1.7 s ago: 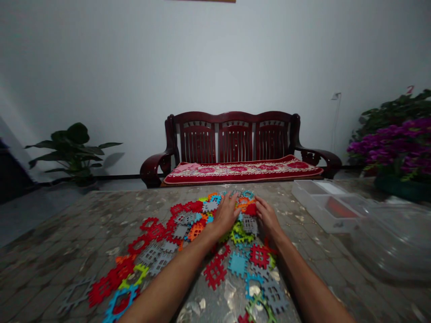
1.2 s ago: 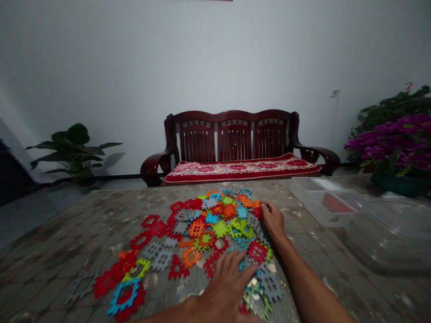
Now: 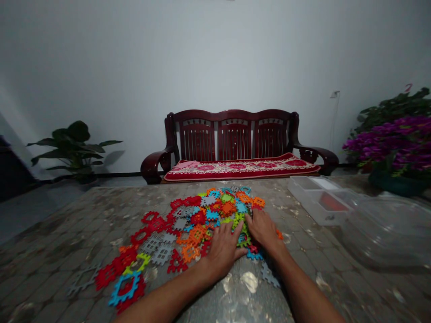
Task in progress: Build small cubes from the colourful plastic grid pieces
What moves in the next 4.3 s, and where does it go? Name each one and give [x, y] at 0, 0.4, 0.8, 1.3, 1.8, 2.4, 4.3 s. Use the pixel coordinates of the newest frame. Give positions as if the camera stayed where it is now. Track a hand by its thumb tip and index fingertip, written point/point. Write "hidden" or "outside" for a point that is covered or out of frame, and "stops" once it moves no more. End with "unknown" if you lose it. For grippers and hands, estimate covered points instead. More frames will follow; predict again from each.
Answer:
pile of colourful plastic grid pieces: [210, 223] [210, 221] [211, 218] [218, 220] [215, 217] [218, 217] [222, 218]
left hand: [245, 251]/[243, 223] [246, 250]/[248, 222] [245, 232]/[251, 210] [223, 205]/[223, 193] [191, 205]/[188, 202] [197, 211]/[191, 210] [159, 207]/[157, 208]
right hand: [247, 214]/[251, 216] [253, 209]/[251, 215] [260, 204]/[256, 212] [264, 201]/[261, 200] [213, 256]/[216, 225] [199, 237]/[210, 226] [178, 297]/[180, 241]

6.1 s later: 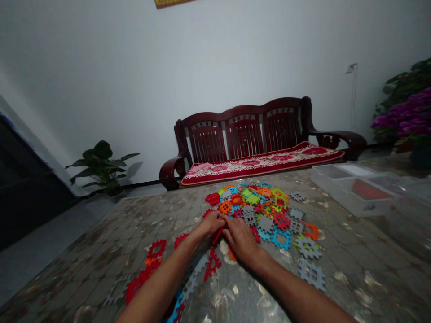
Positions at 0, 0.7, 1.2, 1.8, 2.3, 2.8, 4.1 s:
left hand: [228, 224]/[225, 226] [222, 197]/[225, 193] [157, 236]/[161, 232] [195, 211]/[199, 206] [190, 265]/[192, 242] [209, 231]/[214, 231] unknown
right hand: [226, 231]/[220, 218] [252, 203]/[242, 192] outside/[150, 298] [212, 232]/[209, 229] [217, 246]/[218, 235] [231, 223]/[223, 221] [280, 197]/[275, 195]

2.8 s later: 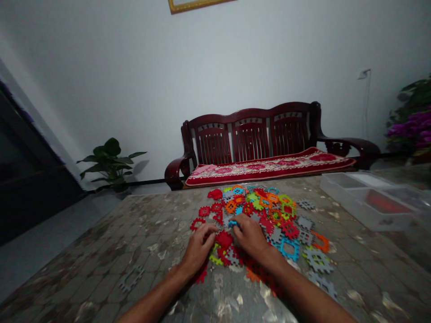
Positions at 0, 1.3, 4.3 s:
pile of colourful plastic grid pieces: [253, 220] [251, 223] [244, 236]
right hand: [236, 228]/[228, 225] [287, 203]/[282, 201] [278, 217]/[277, 215]

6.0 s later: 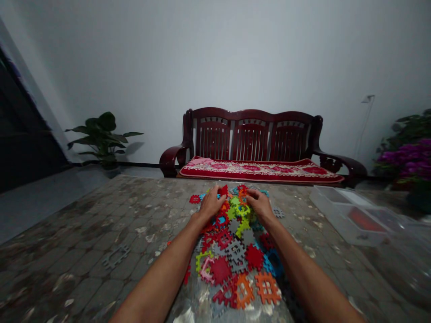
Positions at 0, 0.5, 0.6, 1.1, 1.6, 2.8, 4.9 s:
pile of colourful plastic grid pieces: [234, 233] [234, 231] [233, 231] [233, 228] [233, 227] [230, 218] [233, 219]
left hand: [223, 196]/[223, 192] [220, 310]/[224, 243] outside/[226, 249] [236, 294]/[234, 247] [238, 296]/[236, 245] [217, 212]/[221, 197] [267, 275]/[259, 242]
right hand: [246, 195]/[245, 191] [259, 235]/[262, 224] [259, 246]/[260, 228] [252, 241]/[251, 220] [246, 235]/[248, 227] [233, 197]/[233, 195] [273, 231]/[269, 212]

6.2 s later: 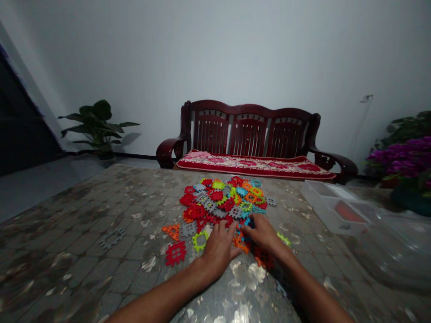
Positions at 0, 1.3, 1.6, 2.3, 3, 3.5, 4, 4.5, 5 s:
red square grid piece: [176, 253] [176, 253] [176, 253] [178, 250] [186, 229] [194, 229] [196, 236] [192, 245] [196, 245]
left hand: [238, 250]/[238, 225] [233, 207]/[237, 191] [215, 200]/[220, 187] [173, 271]/[181, 221] [182, 237]/[187, 224] [185, 234]/[189, 231] [189, 227]/[197, 222] unknown
right hand: [242, 226]/[246, 222] [235, 193]/[236, 192] [226, 188]/[226, 183] [207, 251]/[208, 239] [200, 236]/[200, 234] [199, 233]/[198, 234] [201, 232]/[200, 231] [227, 198]/[225, 197] [262, 265]/[257, 231]

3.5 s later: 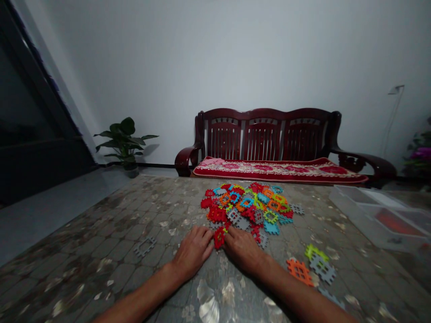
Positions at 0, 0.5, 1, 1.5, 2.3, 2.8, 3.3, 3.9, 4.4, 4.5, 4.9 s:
red square grid piece: [220, 238] [223, 245] [219, 255] [224, 256] [282, 242] [284, 245] [267, 248] [245, 234] [241, 231] [238, 230] [228, 201]
grey and lime green grid pieces: [320, 263] [320, 263] hidden hidden [303, 251] [304, 247] [327, 294] [325, 298] [320, 291] [311, 278] hidden
left hand: [211, 243]/[214, 240] [214, 236]/[221, 231] unknown
right hand: [225, 243]/[223, 243] [226, 241]/[225, 240] [250, 206]/[248, 205] [296, 281]/[285, 241] [306, 266]/[293, 241] [306, 262]/[298, 241] [341, 322]/[314, 284] outside/[323, 293] [339, 314]/[317, 286] [328, 301]/[311, 277] unknown

